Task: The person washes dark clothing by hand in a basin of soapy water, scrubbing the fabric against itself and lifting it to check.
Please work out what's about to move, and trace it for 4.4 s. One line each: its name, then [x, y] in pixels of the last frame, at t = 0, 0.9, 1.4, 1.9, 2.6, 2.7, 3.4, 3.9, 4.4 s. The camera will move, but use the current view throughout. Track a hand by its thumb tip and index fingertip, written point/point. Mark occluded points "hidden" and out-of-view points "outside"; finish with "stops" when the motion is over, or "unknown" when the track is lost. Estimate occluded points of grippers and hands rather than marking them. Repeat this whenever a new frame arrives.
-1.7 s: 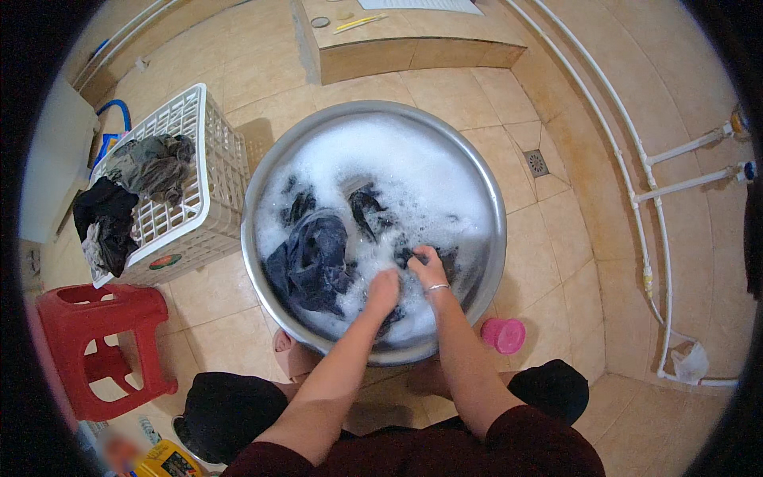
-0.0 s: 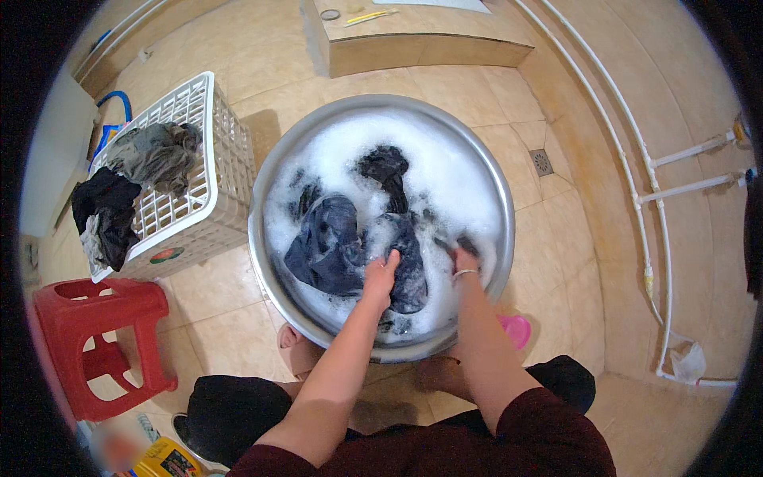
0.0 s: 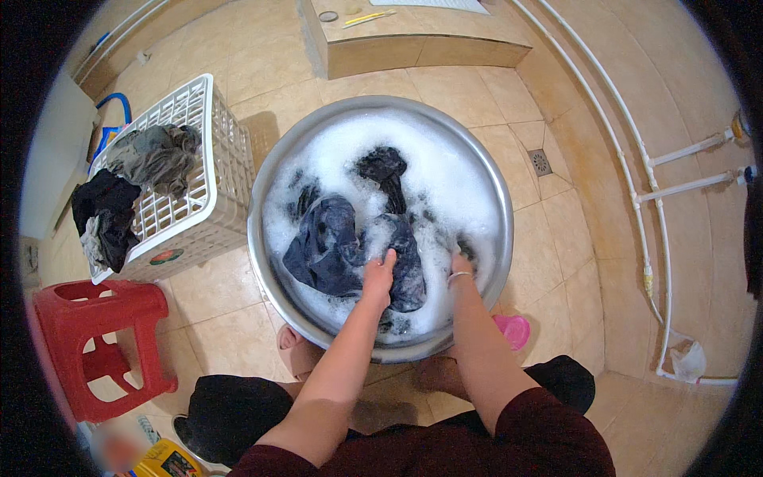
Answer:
dark blue trousers: [354, 253] [339, 254] [348, 255] [336, 253] [343, 257] [340, 256] [333, 258] [333, 258] [341, 252]
left hand: [391, 253]/[394, 259] [379, 265]/[384, 266] [398, 241]/[410, 255] [376, 244]/[388, 254] [372, 249]/[384, 259] [383, 257]/[388, 256] [390, 256]/[404, 259] [367, 265]/[401, 266] [403, 261]/[415, 274]
right hand: [454, 249]/[449, 254] [384, 267]/[391, 275] [417, 243]/[405, 260] [376, 270]/[387, 274] [414, 233]/[416, 239] [419, 229]/[422, 235] [400, 248]/[399, 260] [408, 252]/[401, 254] [423, 240]/[413, 261]

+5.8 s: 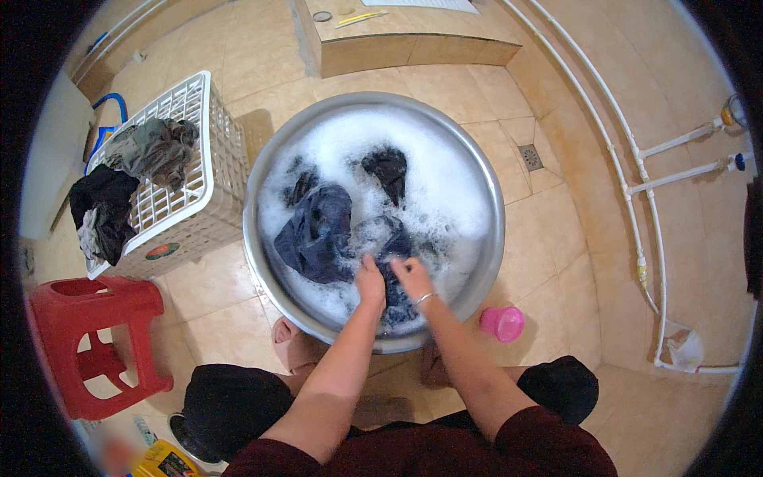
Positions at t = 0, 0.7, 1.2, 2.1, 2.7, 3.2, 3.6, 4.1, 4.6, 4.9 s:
dark blue trousers: [341, 242] [336, 241] [353, 247] [348, 244] [336, 239] [440, 227] [513, 121] [458, 211] [395, 218] [382, 214]
left hand: [370, 253]/[373, 261] [389, 260]/[399, 263] [403, 249]/[406, 256] [394, 265]/[384, 260] [417, 241]/[417, 249] [395, 244]/[392, 225] [353, 217]/[341, 197] [335, 213]/[327, 194] [277, 202]/[271, 203] [361, 205]/[357, 200]
right hand: [392, 263]/[402, 270] [409, 239]/[415, 237] [442, 224]/[442, 234] [421, 270]/[427, 270] [429, 228]/[426, 240] [602, 115]/[572, 116] unknown

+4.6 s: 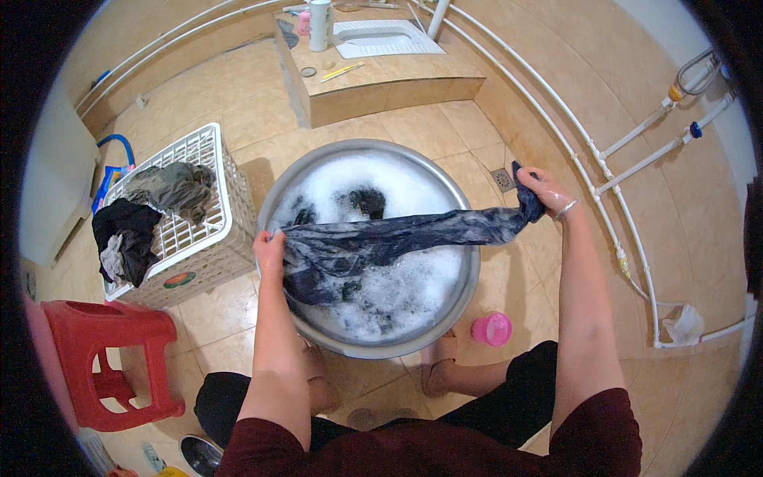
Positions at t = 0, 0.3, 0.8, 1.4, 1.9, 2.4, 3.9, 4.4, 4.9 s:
dark blue trousers: [381, 240] [371, 240] [347, 258] [348, 259] [332, 261] [338, 268] [345, 261] [341, 262] [334, 268]
left hand: [283, 236]/[278, 237] [354, 234]/[350, 231] [406, 253]/[413, 253] [400, 268]/[416, 277] [372, 250]/[384, 253] [373, 281]/[368, 285] [390, 230]/[414, 247] [424, 257]/[426, 260] [423, 275]/[408, 264]
right hand: [519, 171]/[517, 181] [485, 193]/[485, 186] [411, 240]/[420, 250] [423, 259]/[434, 251] [382, 256]/[386, 259] [404, 284]/[414, 283] [409, 233]/[413, 232] [408, 224]/[394, 215] [398, 244]/[401, 244]

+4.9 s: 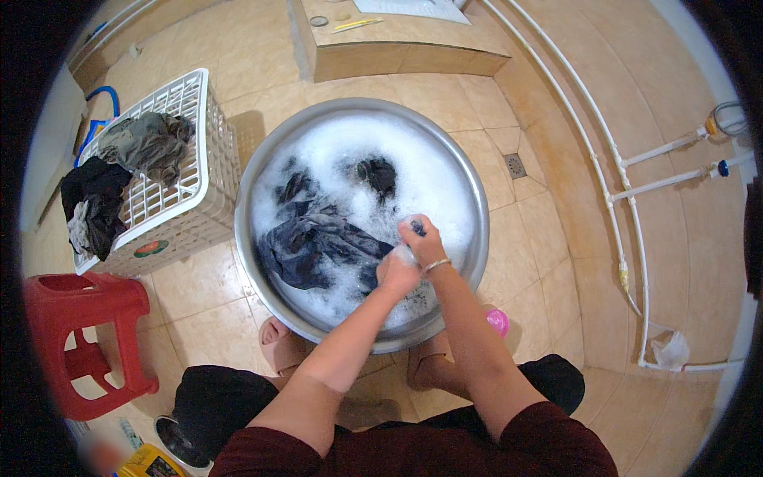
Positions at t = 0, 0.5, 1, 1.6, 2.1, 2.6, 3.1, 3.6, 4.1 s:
dark blue trousers: [324, 246] [340, 246] [324, 244] [323, 241] [323, 247] [322, 243] [331, 247] [328, 240] [323, 248]
left hand: [424, 263]/[408, 248] [359, 236]/[344, 225] [369, 253]/[377, 261] [367, 246]/[372, 251] [376, 271]/[377, 273] [382, 249]/[392, 253] [397, 276]/[401, 276] [384, 245]/[396, 247] [385, 262]/[379, 274]
right hand: [401, 226]/[404, 225] [429, 253]/[438, 255] [400, 244]/[407, 245] [381, 256]/[386, 254] [400, 269]/[408, 265] [393, 241]/[399, 247] [406, 253]/[412, 250] [401, 245]/[406, 252] [385, 257]/[397, 252]

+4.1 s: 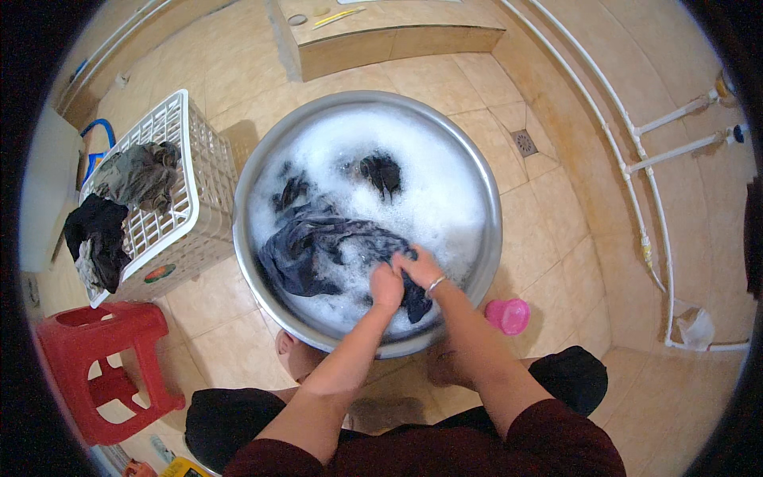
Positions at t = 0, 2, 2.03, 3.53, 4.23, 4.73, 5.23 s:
dark blue trousers: [331, 250] [337, 250] [339, 249] [352, 259] [370, 256] [374, 236] [357, 246]
left hand: [396, 259]/[392, 272] [382, 234]/[383, 240] [384, 234]/[384, 243] [443, 252]/[432, 232] [390, 254]/[380, 243] [304, 179]/[291, 199] [344, 240]/[342, 217]
right hand: [396, 254]/[409, 247] [381, 268]/[398, 243] [384, 276]/[399, 249] [382, 223]/[378, 222] [422, 247]/[418, 246] [484, 223]/[484, 230] [431, 232]/[442, 234]

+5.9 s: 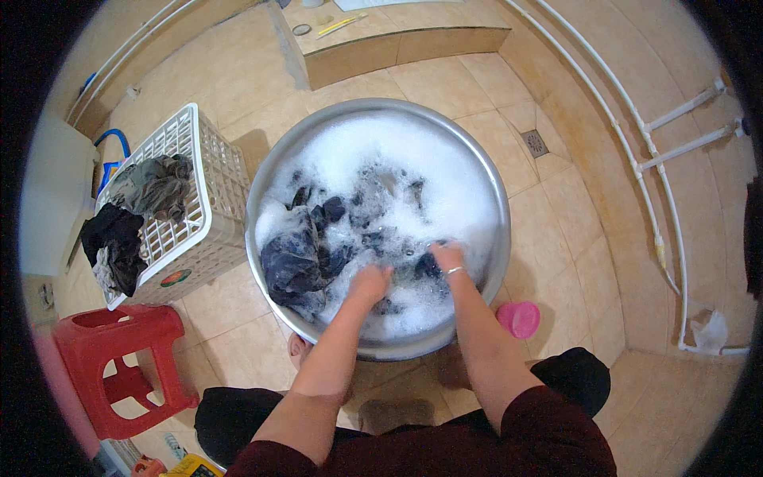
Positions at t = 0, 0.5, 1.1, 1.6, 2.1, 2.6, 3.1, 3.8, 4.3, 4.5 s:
dark blue trousers: [324, 260] [330, 262] [354, 265] [336, 265] [333, 267] [332, 273] [358, 276] [341, 276] [349, 280] [351, 280]
left hand: [384, 265]/[376, 266] [378, 244]/[395, 251] [386, 271]/[388, 280] [366, 248]/[382, 249] [377, 254]/[393, 259] [362, 253]/[375, 256] [362, 244]/[341, 250] [388, 250]/[399, 248] [428, 248]/[418, 228] [430, 257]/[415, 241]
right hand: [422, 252]/[427, 247] [388, 245]/[398, 245] [420, 247]/[428, 245] [395, 262]/[404, 254] [388, 249]/[396, 255] [369, 272]/[385, 277] [396, 292]/[402, 272] [376, 213]/[350, 187] [355, 219]/[360, 223] [373, 223]/[379, 224]

